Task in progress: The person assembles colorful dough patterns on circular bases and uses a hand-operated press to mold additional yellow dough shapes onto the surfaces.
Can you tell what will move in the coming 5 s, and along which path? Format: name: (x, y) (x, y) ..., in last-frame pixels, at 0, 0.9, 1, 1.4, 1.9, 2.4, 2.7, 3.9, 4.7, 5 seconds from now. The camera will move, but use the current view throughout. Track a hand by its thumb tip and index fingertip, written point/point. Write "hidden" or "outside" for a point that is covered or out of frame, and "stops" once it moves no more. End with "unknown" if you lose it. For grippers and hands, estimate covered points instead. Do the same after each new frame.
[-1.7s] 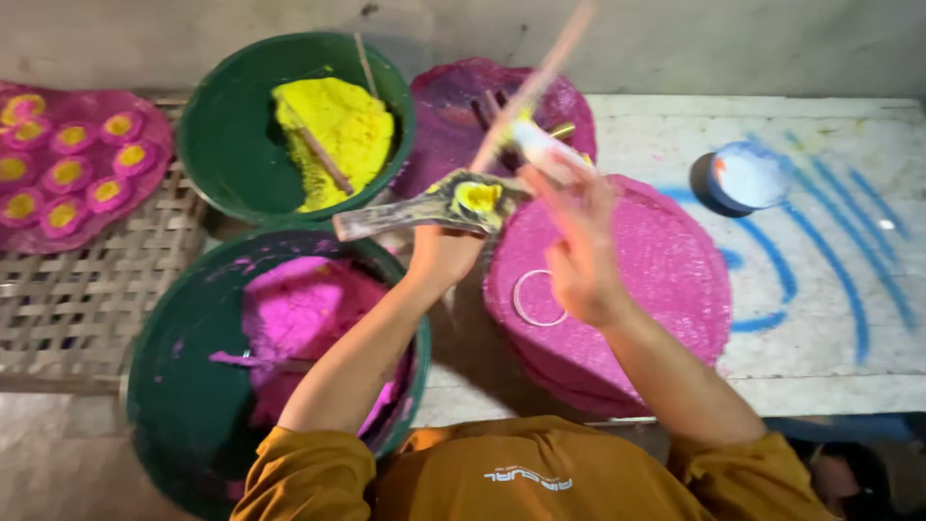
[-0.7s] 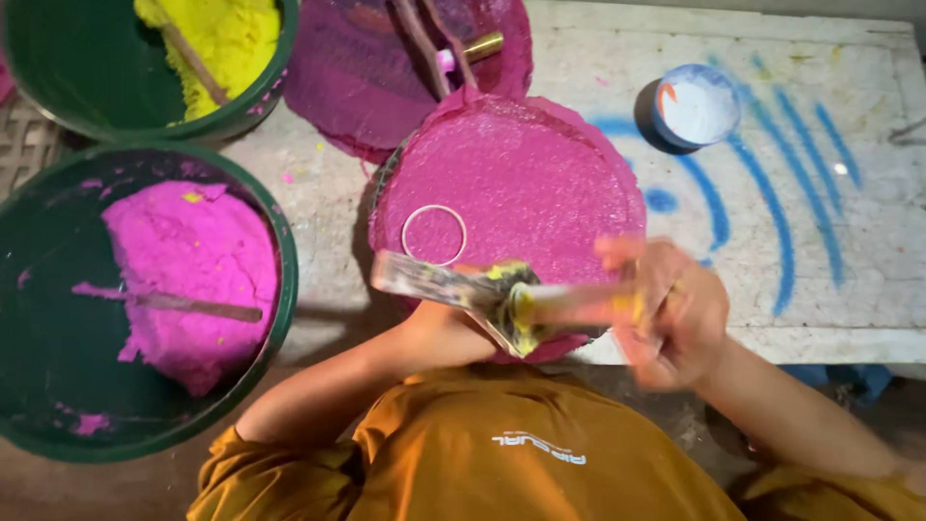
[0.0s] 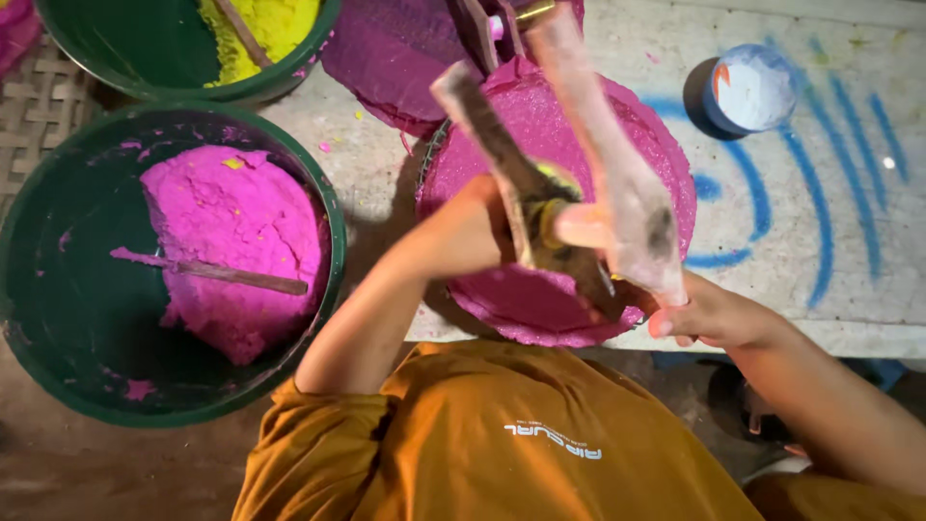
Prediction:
wooden press handle with brass barrel: (538, 217) (529, 260) (532, 252) (490, 239) (502, 221) (526, 242) (637, 205) (607, 203) (481, 208) (507, 191)
wooden press handle with white plunger: (629, 224) (592, 218) (585, 207) (527, 203) (538, 192) (558, 210) (708, 199) (678, 199) (505, 172) (526, 158)
thin pale ring mold: (467, 233) (467, 233) (467, 233) (467, 233) (467, 233) (467, 233) (483, 237) (478, 190) (480, 209) (480, 209)
left hand: (526, 254)/(534, 192) (426, 169)/(444, 127) (422, 159)/(435, 129) (369, 133)/(392, 130) (385, 113)/(414, 114) (418, 141)/(456, 133) (501, 277)/(479, 186) (479, 220)/(480, 184) (360, 104)/(395, 120) (389, 90)/(418, 110)
right hand: (657, 329)/(603, 257) (651, 242)/(604, 287) (644, 230)/(619, 283) (579, 225)/(579, 281) (574, 214)/(588, 256) (602, 225)/(616, 284) (778, 242)/(660, 250) (721, 247)/(613, 245) (540, 183)/(549, 230) (553, 174)/(573, 203)

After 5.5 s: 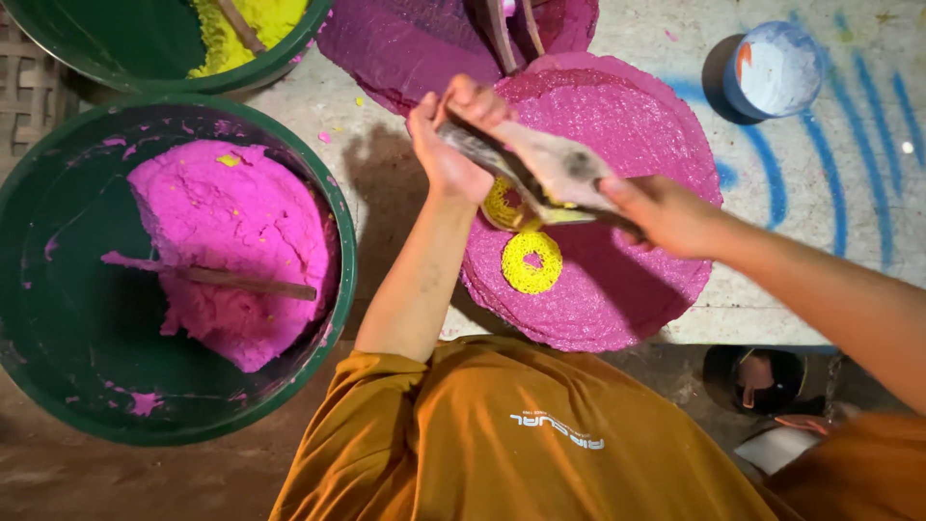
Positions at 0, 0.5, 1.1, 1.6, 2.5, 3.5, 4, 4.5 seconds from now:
wooden press handle with brass barrel: (543, 200) (714, 177) (759, 222) (686, 211) (539, 191) (583, 176) (710, 189) (687, 169)
wooden press handle with white plunger: (570, 168) (779, 178) (821, 231) (740, 217) (558, 156) (605, 144) (753, 182) (731, 161)
thin pale ring mold: (509, 201) (520, 198) (558, 140) (534, 187) (532, 192) (532, 192) (531, 185) (582, 135)
round tray of bright pink mesh sheets: (589, 205) (589, 205) (605, 216) (601, 201) stops
left hand: (430, 91)/(467, 107) (517, 238)/(520, 150) (512, 150)/(507, 101) (506, 214)/(518, 214) (447, 61)/(459, 91) (493, 66)/(520, 80) (516, 220)/(534, 136) (564, 172)/(581, 70)
right hand: (612, 182)/(615, 225) (817, 230)/(707, 232) (846, 288)/(737, 264) (778, 268)/(673, 264) (601, 172)/(602, 212) (648, 162)/(649, 182) (781, 242)/(696, 247) (761, 238)/(671, 231)

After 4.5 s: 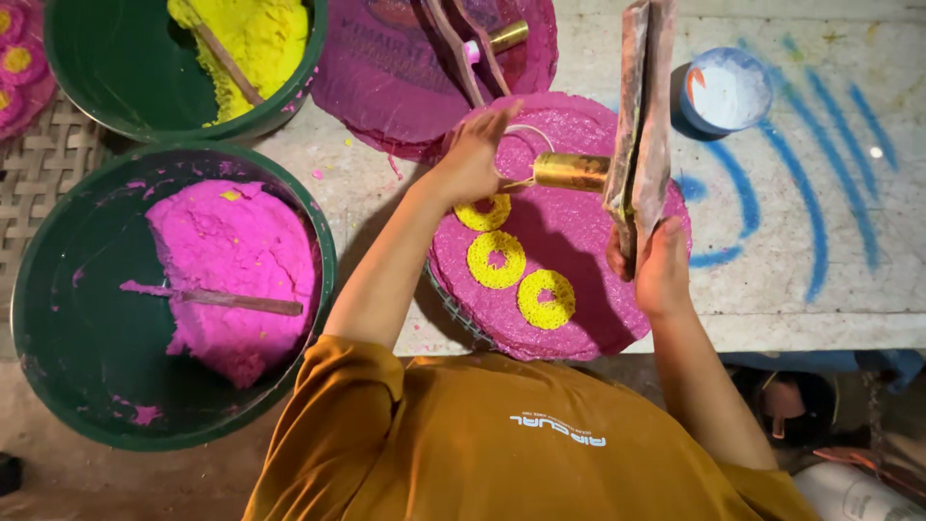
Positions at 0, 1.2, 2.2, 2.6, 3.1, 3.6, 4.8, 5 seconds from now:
wooden press handle with brass barrel: (615, 174) (226, 39) (215, 419) (100, 314) (44, 286) (19, 287) (172, 190) (190, 199)
wooden press handle with white plunger: (651, 162) (227, 14) (192, 440) (117, 222) (29, 177) (0, 179) (203, 118) (229, 117)
thin pale ring mold: (522, 155) (470, 152) stops
wooden spatula with yellow residue: (226, 62) (226, 62) (226, 62) (226, 62) (248, 53) hidden (278, 189) (291, 180)
left hand: (517, 191)/(518, 102) (190, 330)/(128, 274) (196, 405)/(213, 380) (107, 329)/(151, 300) (90, 278)/(80, 263) (68, 279)/(52, 262) (198, 207)/(191, 170) (212, 195)/(196, 152)
right hand: (684, 226)/(617, 233) (245, 42)/(291, 46) (193, 445)/(259, 393) (154, 142)/(95, 147) (245, 59)/(245, 49) (243, 86)/(250, 89) (241, 203)/(217, 181) (246, 187)/(232, 168)

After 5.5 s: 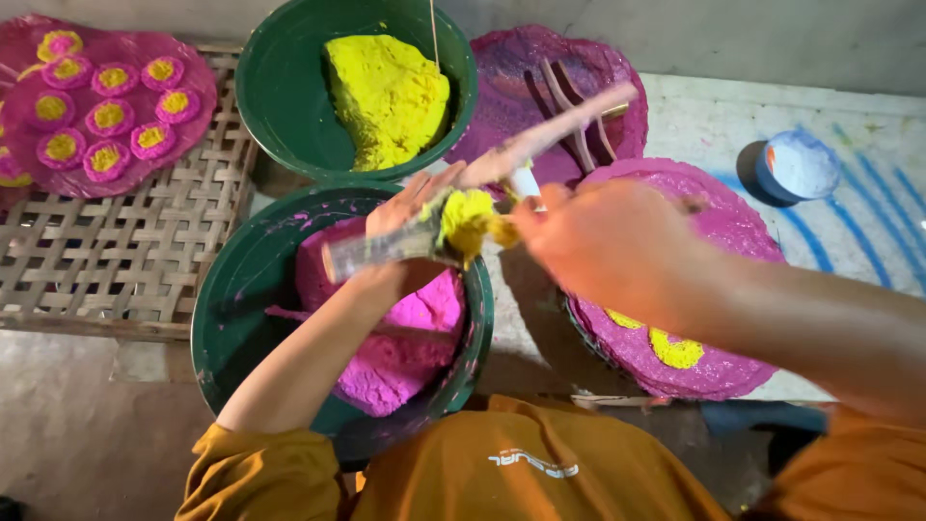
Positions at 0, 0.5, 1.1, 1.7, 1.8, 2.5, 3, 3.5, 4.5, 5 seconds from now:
wooden press handle with brass barrel: (449, 232) (437, 230) (426, 185) (423, 162) (408, 155) (489, 249) (618, 346) (778, 334) (821, 331) (720, 356)
wooden press handle with white plunger: (509, 159) (504, 149) (466, 75) (438, 69) (423, 72) (637, 160) (678, 400) (842, 357) (888, 358) (773, 343)
thin pale ring mold: (685, 227) (685, 227) (685, 227) (685, 227) (685, 227) (685, 227) (685, 227) (685, 227) (657, 299) (691, 310)
round tray of bright pink mesh sheets: (676, 279) (676, 279) (676, 279) (676, 279) (676, 279) (676, 279) (676, 279) (753, 301) (731, 294) (731, 294)
wooden spatula with yellow residue: (509, 227) (517, 221) (510, 145) (482, 189) (473, 197) (371, 89) stops
left hand: (467, 231)/(454, 168) (451, 209)/(441, 148) (450, 177)/(428, 123) (441, 158)/(403, 100) (422, 156)/(364, 93) (520, 288)/(534, 237) (668, 410)/(673, 392) (706, 254)/(710, 217) (652, 338)/(659, 325) (653, 209)/(712, 235)
right hand: (567, 245)/(550, 222) (596, 245)/(570, 218) (558, 210)/(533, 144) (507, 229)/(499, 192) (498, 240)/(490, 207) (705, 151)/(624, 93) (699, 411)/(710, 373) (832, 442)/(772, 384) (835, 424)/(803, 376) (790, 362)/(743, 408)

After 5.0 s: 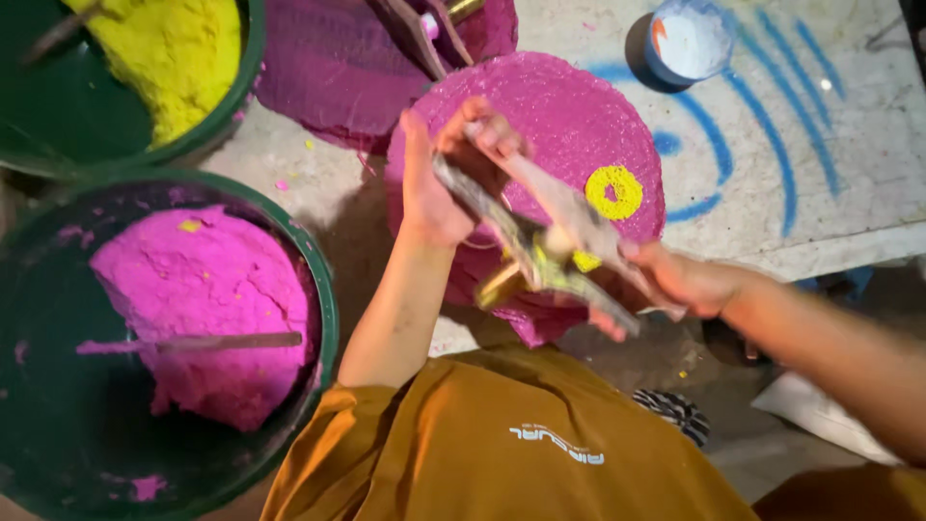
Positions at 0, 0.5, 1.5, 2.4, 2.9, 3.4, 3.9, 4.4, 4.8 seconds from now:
wooden press handle with brass barrel: (532, 258) (494, 209) (544, 172) (653, 106) (503, 121) (494, 128) (481, 125) (624, 59) (696, 137)
wooden press handle with white plunger: (582, 229) (516, 168) (572, 138) (706, 92) (520, 81) (502, 96) (492, 96) (654, 37) (732, 129)
thin pale ring mold: (477, 221) (477, 221) (477, 221) (499, 135) (491, 135) (491, 135) (491, 135) (496, 119) (495, 94)
left hand: (403, 105)/(474, 122) (337, 113)/(383, 132) (417, 99)/(461, 105) (508, 167)/(473, 87) (392, 11)/(419, 38) (391, 57)/(407, 81) (381, 47)/(396, 74) (520, 139)/(462, 81) (512, 125)/(460, 57)
right hand: (615, 239)/(585, 298) (560, 179)/(557, 223) (620, 148)/(629, 174) (748, 139)/(655, 170) (568, 88)/(578, 139) (546, 99)/(569, 129) (535, 98)/(539, 117) (699, 77)/(660, 126) (751, 185)/(684, 207)

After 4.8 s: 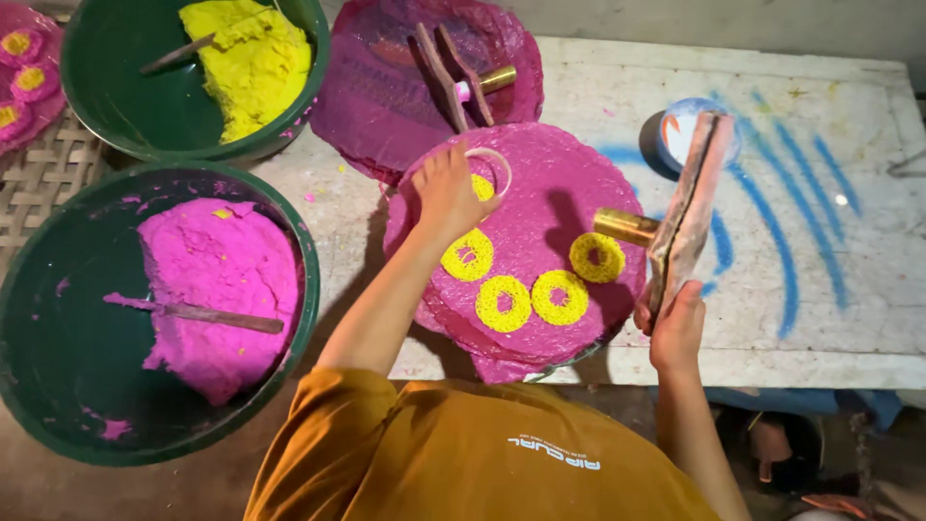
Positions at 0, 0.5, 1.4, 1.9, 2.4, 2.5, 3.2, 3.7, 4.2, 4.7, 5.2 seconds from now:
wooden press handle with brass barrel: (658, 234) (590, 325) (78, 341) outside (22, 242) (19, 235) (71, 241) (133, 199) (289, 234) (230, 204) (136, 172)
wooden press handle with white plunger: (690, 232) (637, 320) (324, 329) outside (17, 148) (19, 143) (123, 147) (127, 83) (355, 181) (290, 123) (148, 69)
thin pale ring mold: (485, 175) (503, 155) stops
wooden spatula with yellow residue: (178, 55) (178, 55) (178, 55) (178, 55) (177, 20) (167, 18) (237, 136) (399, 246) (324, 229) (292, 187) (272, 159)
left hand: (500, 202)/(460, 142) (585, 354)/(602, 335) (130, 379)/(179, 343) (41, 223)/(35, 215) (64, 240)/(59, 228) (64, 235)/(58, 221) (115, 264)/(115, 240) (138, 180)/(150, 144) (312, 248)/(307, 195) (263, 210)/(252, 168) (168, 160)/(136, 120)
right hand: (703, 284)/(648, 296) (670, 385)/(674, 348) (365, 279)/(362, 254) outside (155, 7)/(147, 12) (142, 19)/(133, 22) (238, 148)/(196, 114) (403, 256)/(394, 239) (322, 252)/(299, 229) (316, 214)/(287, 179) (265, 196)/(239, 152)

